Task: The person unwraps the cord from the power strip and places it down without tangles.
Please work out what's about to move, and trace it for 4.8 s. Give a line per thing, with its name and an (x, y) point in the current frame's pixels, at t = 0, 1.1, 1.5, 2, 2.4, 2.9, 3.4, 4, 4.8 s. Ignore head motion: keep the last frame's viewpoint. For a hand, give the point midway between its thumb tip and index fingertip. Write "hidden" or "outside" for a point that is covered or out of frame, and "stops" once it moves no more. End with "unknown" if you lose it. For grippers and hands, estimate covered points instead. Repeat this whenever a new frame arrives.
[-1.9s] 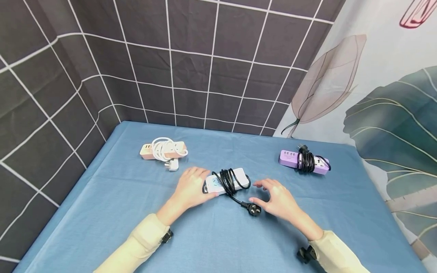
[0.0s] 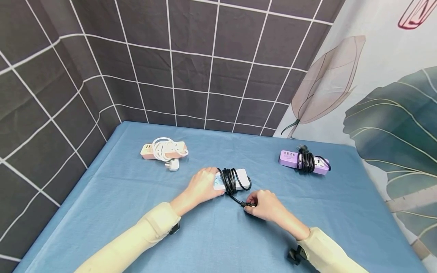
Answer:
right hand: (249, 208) (250, 206) (250, 202) (252, 198) (253, 195) (256, 191) (256, 184) (258, 178) (259, 172)

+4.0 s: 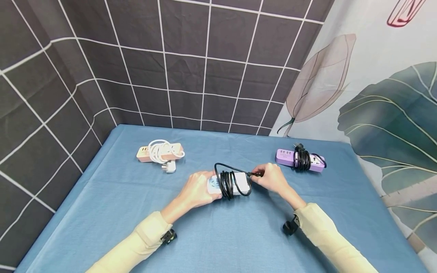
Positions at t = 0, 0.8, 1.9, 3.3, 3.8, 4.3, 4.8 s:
white power strip with black cord: (227, 184) (225, 183) (224, 180) (217, 171) stops
left hand: (222, 187) (220, 185) (220, 184) (212, 175) stops
right hand: (254, 177) (256, 172) (262, 174) (270, 189) (274, 192) stops

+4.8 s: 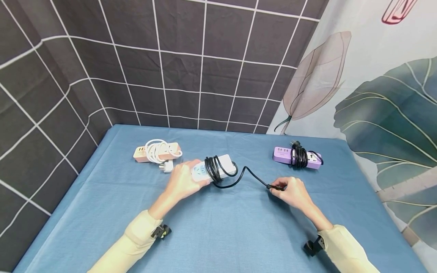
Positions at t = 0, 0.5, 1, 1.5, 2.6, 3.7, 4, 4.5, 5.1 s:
white power strip with black cord: (212, 168) (214, 171) (215, 174) (218, 178) (224, 186) (224, 189) (223, 189) (223, 189) (216, 183)
left hand: (208, 174) (210, 177) (211, 179) (213, 183) (218, 190) (218, 192) (219, 192) (219, 193) (211, 186)
right hand: (274, 190) (274, 186) (272, 183) (270, 179) (266, 165) (267, 150) (270, 146) (272, 144) (279, 154)

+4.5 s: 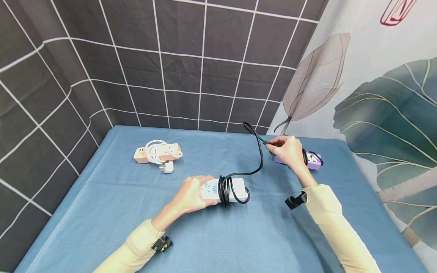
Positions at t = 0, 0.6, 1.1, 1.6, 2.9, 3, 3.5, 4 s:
white power strip with black cord: (223, 190) (216, 183) (213, 180) (211, 179) (207, 176) (207, 176) (209, 178) (212, 180)
left hand: (219, 193) (211, 187) (208, 184) (206, 183) (202, 181) (202, 180) (204, 182) (207, 184)
right hand: (271, 144) (278, 155) (284, 162) (288, 173) (294, 200) (294, 201) (292, 201) (289, 198)

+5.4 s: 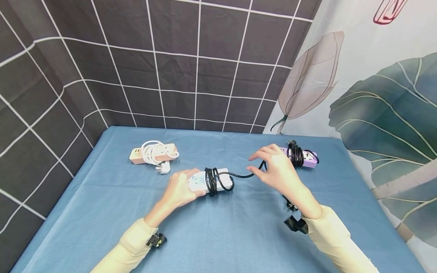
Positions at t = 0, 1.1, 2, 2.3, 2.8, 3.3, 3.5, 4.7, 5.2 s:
white power strip with black cord: (210, 180) (212, 181) (211, 178) (210, 176) (209, 175) (209, 174) (211, 175) (218, 186) (219, 190)
right hand: (252, 165) (226, 175) (230, 178) (234, 183) (243, 185) (250, 182) (252, 180) (253, 167) (252, 161)

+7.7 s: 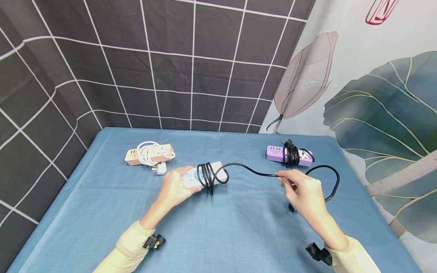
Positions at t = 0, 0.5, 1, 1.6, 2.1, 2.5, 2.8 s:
white power strip with black cord: (204, 174) (201, 170) (196, 165) (201, 170) (204, 173) (210, 179) (212, 182)
left hand: (200, 180) (195, 175) (192, 171) (196, 174) (200, 177) (204, 181) (207, 184)
right hand: (282, 176) (286, 183) (287, 185) (284, 175) (283, 167) (281, 160) (278, 154)

